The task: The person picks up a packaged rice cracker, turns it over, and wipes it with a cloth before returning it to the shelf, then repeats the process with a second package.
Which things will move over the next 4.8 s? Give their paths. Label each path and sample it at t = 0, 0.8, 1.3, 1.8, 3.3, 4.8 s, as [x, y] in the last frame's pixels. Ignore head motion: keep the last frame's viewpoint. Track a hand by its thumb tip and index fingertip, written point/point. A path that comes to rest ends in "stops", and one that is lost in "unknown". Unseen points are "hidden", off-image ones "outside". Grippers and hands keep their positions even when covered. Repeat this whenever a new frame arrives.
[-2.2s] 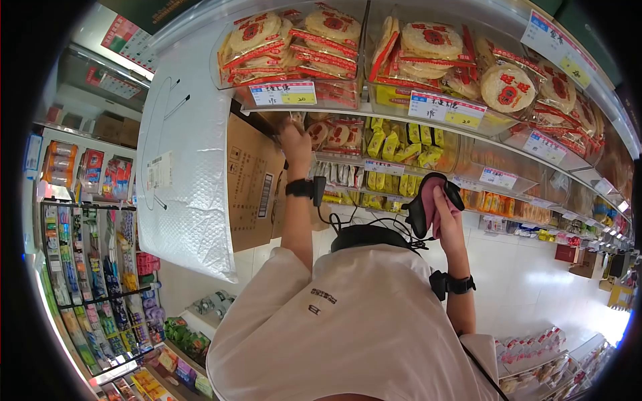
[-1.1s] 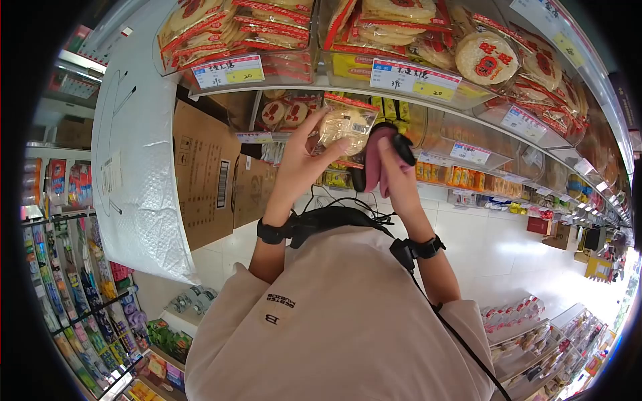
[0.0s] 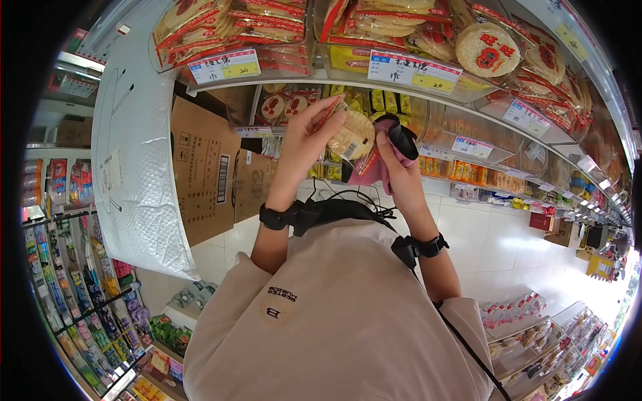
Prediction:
pink cloth with black trim: [389, 150] [362, 134] [348, 131] [394, 140] [399, 131] [376, 124]
packaged round rice cracker: [350, 135] [341, 138] [333, 143] [356, 135] [361, 130] [362, 136]
left hand: [343, 115]/[344, 99] [330, 108]/[358, 107] [313, 112]/[355, 116] [363, 123]/[361, 114] [359, 120]/[358, 125] [359, 125]/[364, 128]
right hand: [382, 136]/[376, 137] [344, 163]/[359, 114] [338, 174]/[332, 134] [381, 133]/[373, 117] [376, 129]/[375, 126] [361, 141]/[370, 105]

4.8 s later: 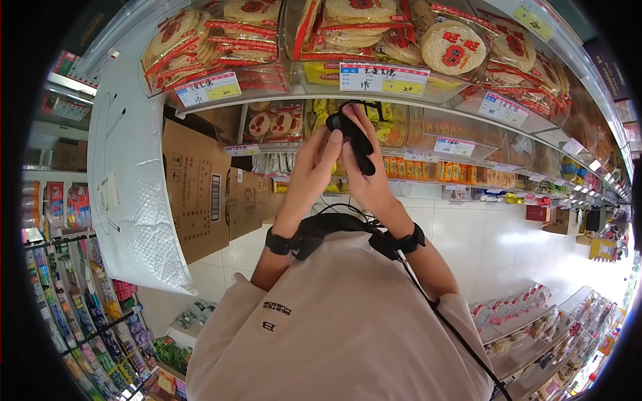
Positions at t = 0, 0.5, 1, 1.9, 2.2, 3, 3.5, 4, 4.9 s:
pink cloth with black trim: [353, 132] [355, 126] [374, 142] [364, 136] [383, 140] [409, 136] [428, 159] [463, 174] [580, 135]
packaged round rice cracker: [341, 145] [339, 152] [335, 148] [338, 153] [342, 149] [363, 157] [388, 151] [434, 145] [557, 82]
left hand: [337, 135]/[343, 138] [352, 145]/[354, 136] [323, 128]/[332, 133] [351, 143]/[348, 124] [332, 138]/[329, 145] [362, 150]/[358, 150] [389, 160]/[386, 148] [405, 177]/[409, 158] [356, 159]/[362, 154]
right hand: [340, 150]/[347, 115] [351, 139]/[347, 113] [356, 139]/[357, 120] [353, 145]/[350, 126] [356, 144]/[359, 152] [391, 131]/[393, 129] [407, 164]/[407, 152] [443, 174]/[442, 172] [580, 114]/[582, 110]

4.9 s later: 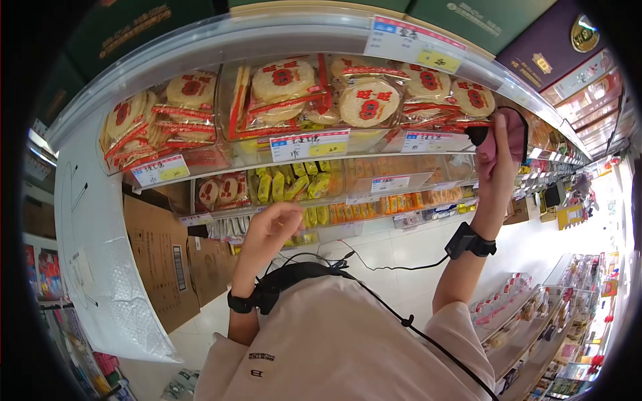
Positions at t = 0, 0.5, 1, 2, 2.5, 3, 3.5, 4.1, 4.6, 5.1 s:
pink cloth with black trim: [505, 140] [499, 139] [496, 148] [383, 245] [346, 222] [289, 198] [303, 203] [272, 208] [256, 215] [258, 211]
packaged round rice cracker: hidden hidden hidden hidden [203, 188] [263, 224] [268, 209] [255, 212] [259, 214] [264, 217]
left hand: [298, 219]/[303, 212] [288, 219]/[294, 215] [284, 220]/[290, 222] [214, 162]/[202, 157] [199, 190]/[199, 181] [241, 225]/[241, 207] [258, 215]/[256, 202] [243, 200]/[256, 191] [218, 196]/[247, 187] [223, 194]/[256, 189]
right hand: [501, 122]/[504, 116] [489, 124]/[497, 119] [484, 133]/[494, 130] [377, 249]/[377, 243] [345, 223]/[354, 234] [282, 201]/[280, 208] [291, 193]/[286, 191] [276, 241]/[259, 206] [255, 257]/[241, 222] [259, 244]/[249, 211]

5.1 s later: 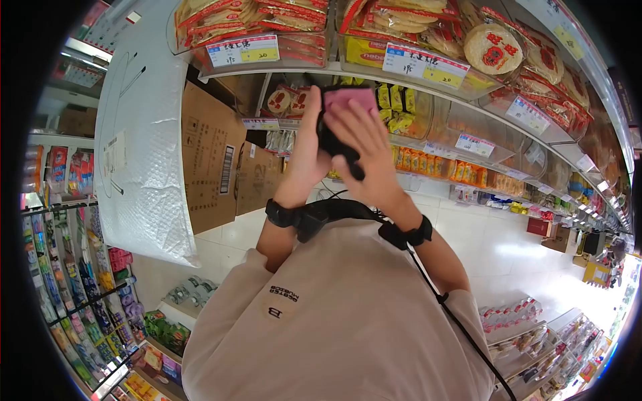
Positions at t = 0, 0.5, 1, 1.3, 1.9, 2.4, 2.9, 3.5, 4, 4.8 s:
pink cloth with black trim: [346, 118] [388, 129] [367, 129] [361, 121] [356, 119] [380, 132] [381, 142] [390, 135] [404, 133] [420, 157]
packaged round rice cracker: [348, 129] [352, 133] [354, 127] [349, 134] [346, 130] [343, 127] [345, 126] [349, 113] [366, 123] [398, 109]
left hand: [311, 89]/[348, 96] [368, 116]/[350, 95] [351, 109]/[362, 102] [334, 101]/[371, 107] [318, 99]/[347, 105] [317, 96]/[346, 102] [316, 98]/[340, 98] [318, 96]/[341, 98] [345, 117]/[344, 101] [370, 139]/[369, 95]
right hand: [336, 155]/[336, 116] [375, 127]/[368, 124] [353, 141]/[364, 104] [354, 138]/[356, 108] [344, 153]/[349, 107] [371, 125]/[359, 115] [371, 128]/[368, 111] [390, 120]/[381, 109] [390, 126]/[389, 113] [418, 153]/[412, 135]

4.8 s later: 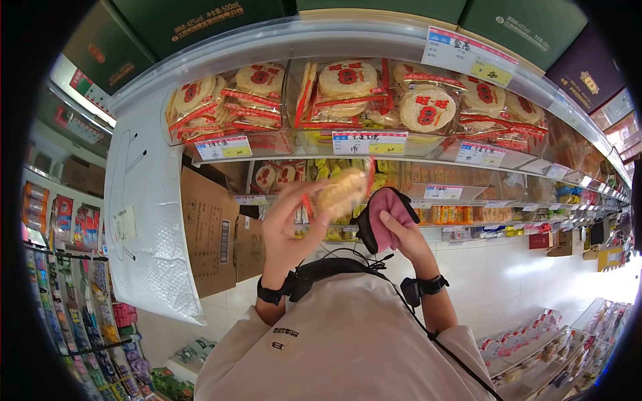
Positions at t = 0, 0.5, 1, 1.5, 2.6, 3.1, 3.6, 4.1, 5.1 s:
pink cloth with black trim: [386, 218] [388, 228] [397, 228] [411, 211] [400, 226] [400, 226] [404, 227] [400, 225] [383, 231]
packaged round rice cracker: [341, 192] [346, 116] [389, 101] [386, 108] [411, 71] [411, 71] [411, 71] [411, 71] hidden
packaged round rice cracker: [426, 108] [426, 108] [426, 108] [426, 108] [426, 108] [440, 121] [432, 107] stops
left hand: [326, 217]/[320, 183] [350, 166]/[369, 144] [377, 148]/[408, 126] [393, 161]/[409, 147] [395, 148]/[417, 122] [432, 135]/[429, 113] [424, 117]/[419, 105] [409, 134]/[411, 128] [292, 171]/[284, 165]
right hand: [381, 215]/[378, 198] [383, 222]/[380, 218] [395, 222]/[392, 221] [419, 205]/[413, 190] [404, 221]/[398, 205] [403, 220]/[396, 206] [408, 221]/[401, 206] [405, 220]/[398, 204] [387, 226]/[383, 214]

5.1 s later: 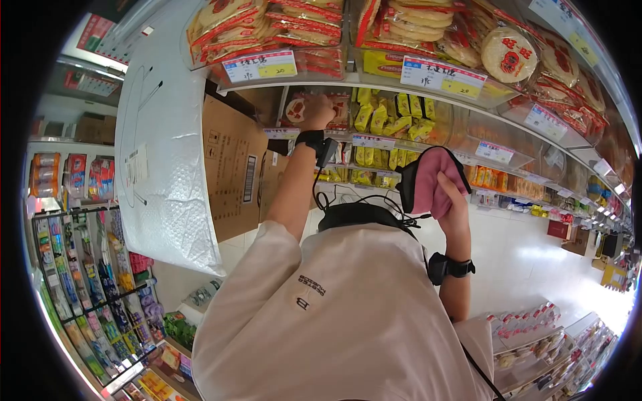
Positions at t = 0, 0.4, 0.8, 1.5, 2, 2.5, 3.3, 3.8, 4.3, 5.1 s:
pink cloth with black trim: [433, 182] [421, 168] [388, 162] [441, 151] [438, 154] [450, 155] [398, 138] [402, 120] [403, 126] [435, 129]
packaged round rice cracker: [319, 106] [323, 106] [357, 132] [393, 146] [401, 144] [407, 145] [374, 140] [378, 132] [386, 129] [398, 127]
left hand: [330, 106]/[321, 100] [312, 107]/[307, 95] [343, 139]/[343, 120] [376, 152]/[376, 133] [386, 154]/[382, 133] [394, 160]/[388, 142] [355, 101]/[397, 110] [358, 100]/[402, 107] [372, 97]/[399, 104] [390, 121]/[373, 98]
right hand: [440, 177]/[435, 163] [430, 157]/[423, 149] [380, 157]/[378, 142] [442, 141]/[437, 151] [427, 147]/[429, 154] [436, 140]/[436, 136] [376, 178]/[382, 133] [384, 153]/[390, 111] [384, 155]/[386, 119] [412, 131]/[415, 132]

